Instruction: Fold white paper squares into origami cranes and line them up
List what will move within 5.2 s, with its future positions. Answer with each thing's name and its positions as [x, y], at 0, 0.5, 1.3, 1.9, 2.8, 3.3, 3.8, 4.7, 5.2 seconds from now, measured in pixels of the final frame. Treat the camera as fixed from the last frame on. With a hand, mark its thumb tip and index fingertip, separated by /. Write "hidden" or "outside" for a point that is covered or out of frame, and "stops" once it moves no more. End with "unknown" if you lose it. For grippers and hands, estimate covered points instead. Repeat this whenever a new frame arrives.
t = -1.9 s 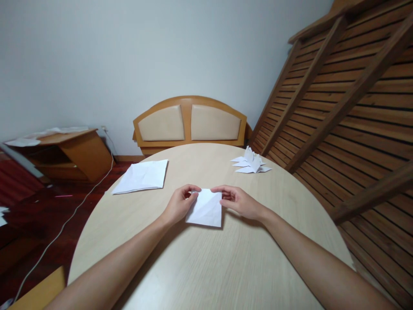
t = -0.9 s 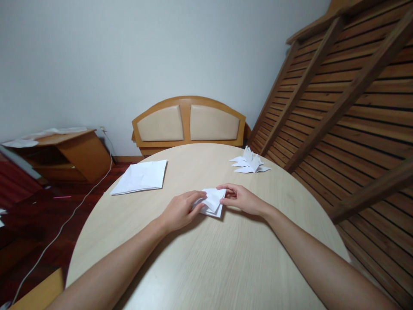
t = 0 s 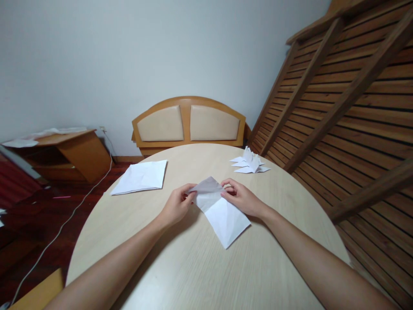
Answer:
white folded origami paper: [219, 210] [222, 216] [221, 217] [217, 206] [210, 202] [210, 207] stops
left hand: [198, 192]/[202, 188] [195, 196]/[202, 197] [199, 193]/[197, 192] [193, 186]/[189, 185] [187, 198]/[196, 197] [208, 215]/[209, 203] [207, 221]/[214, 201] [212, 226]/[212, 201] [207, 222]/[213, 201]
right hand: [219, 194]/[219, 189] [223, 199]/[218, 198] [216, 197]/[215, 194] [218, 197]/[216, 189] [224, 209]/[213, 211] [221, 215]/[208, 200] [216, 205]/[210, 194] [221, 217]/[211, 206] [219, 210]/[213, 204]

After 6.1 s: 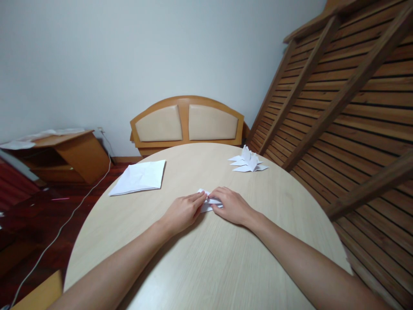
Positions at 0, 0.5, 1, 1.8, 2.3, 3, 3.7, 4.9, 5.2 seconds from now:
white folded origami paper: [208, 202] [205, 197] [202, 207] [205, 202] [205, 202] [209, 203] [211, 207] [210, 208] [211, 212]
left hand: [201, 205]/[210, 198] [191, 196]/[198, 185] [192, 194]/[197, 189] [204, 216]/[205, 207] [200, 212]/[203, 213] [202, 215]/[210, 212] [197, 211]/[205, 207] [204, 207]/[205, 210] [203, 206]/[206, 197]
right hand: [214, 205]/[209, 200] [214, 195]/[211, 179] [209, 202]/[202, 187] [209, 219]/[203, 205] [216, 210]/[211, 207] [215, 198]/[214, 199] [215, 203]/[208, 204] [216, 216]/[214, 215] [219, 214]/[211, 209]

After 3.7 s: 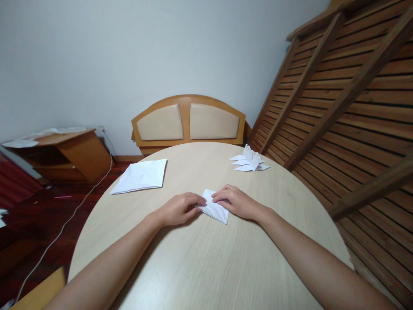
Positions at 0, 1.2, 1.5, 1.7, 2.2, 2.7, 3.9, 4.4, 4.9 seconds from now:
left hand: [200, 210]/[208, 206] [206, 206]/[207, 209] [205, 205]/[208, 196] [204, 206]/[209, 201] [217, 219]/[213, 202] [211, 208]/[208, 198] [199, 201]/[199, 199] [202, 193]/[203, 198] [203, 201]/[203, 196]
right hand: [217, 202]/[211, 203] [219, 215]/[216, 214] [222, 213]/[213, 208] [221, 213]/[212, 203] [216, 209]/[210, 196] [224, 207]/[215, 200] [216, 194]/[219, 196] [216, 194]/[221, 198] [213, 195]/[214, 190]

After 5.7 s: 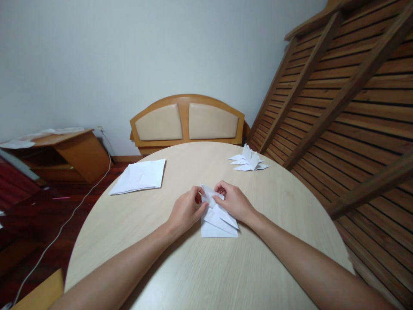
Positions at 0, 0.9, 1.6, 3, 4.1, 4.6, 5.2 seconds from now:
white folded origami paper: [216, 216] [209, 219] [210, 203] [212, 194] [210, 199] stops
left hand: [205, 203]/[203, 196] [197, 199]/[201, 186] [206, 212]/[211, 198] [190, 189]/[192, 182] [205, 215]/[209, 206] [203, 204]/[204, 199] [203, 208]/[209, 204]
right hand: [215, 196]/[214, 193] [207, 232]/[205, 211] [217, 209]/[207, 201] [220, 186]/[218, 178] [217, 212]/[213, 204] [218, 202]/[219, 203] [215, 204]/[208, 190]

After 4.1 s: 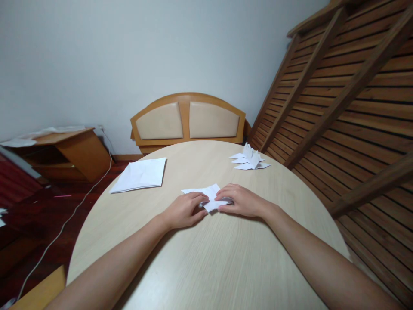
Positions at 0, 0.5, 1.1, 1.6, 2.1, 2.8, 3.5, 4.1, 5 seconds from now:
left hand: [206, 213]/[210, 204] [204, 202]/[205, 197] [204, 206]/[210, 202] [201, 202]/[208, 194] [202, 204]/[207, 200] [207, 207]/[208, 194] [202, 208]/[206, 199] [201, 199]/[200, 203] [198, 197]/[199, 193]
right hand: [218, 210]/[214, 202] [219, 200]/[220, 201] [215, 201]/[209, 188] [214, 209]/[204, 196] [218, 210]/[212, 213] [215, 203]/[209, 197] [222, 204]/[218, 206] [222, 203]/[218, 204] [217, 196]/[220, 194]

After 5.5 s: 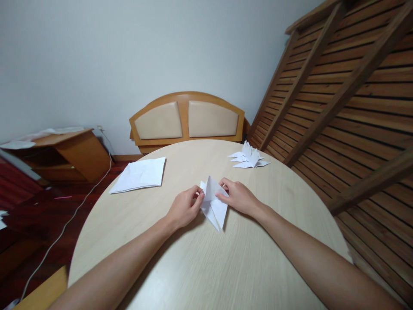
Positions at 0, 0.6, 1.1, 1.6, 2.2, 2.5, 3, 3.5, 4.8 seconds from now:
left hand: [204, 194]/[203, 198] [202, 197]/[202, 195] [200, 197]/[198, 199] [205, 205]/[206, 205] [205, 201]/[206, 201] [205, 201]/[207, 200] [203, 204]/[208, 204] [205, 205]/[208, 204] [200, 198]/[203, 197]
right hand: [217, 195]/[219, 191] [213, 195]/[216, 192] [213, 210]/[210, 201] [213, 205]/[213, 203] [214, 202]/[212, 195] [214, 203]/[208, 192] [214, 204]/[207, 204] [214, 206]/[210, 205] [213, 200]/[211, 191]

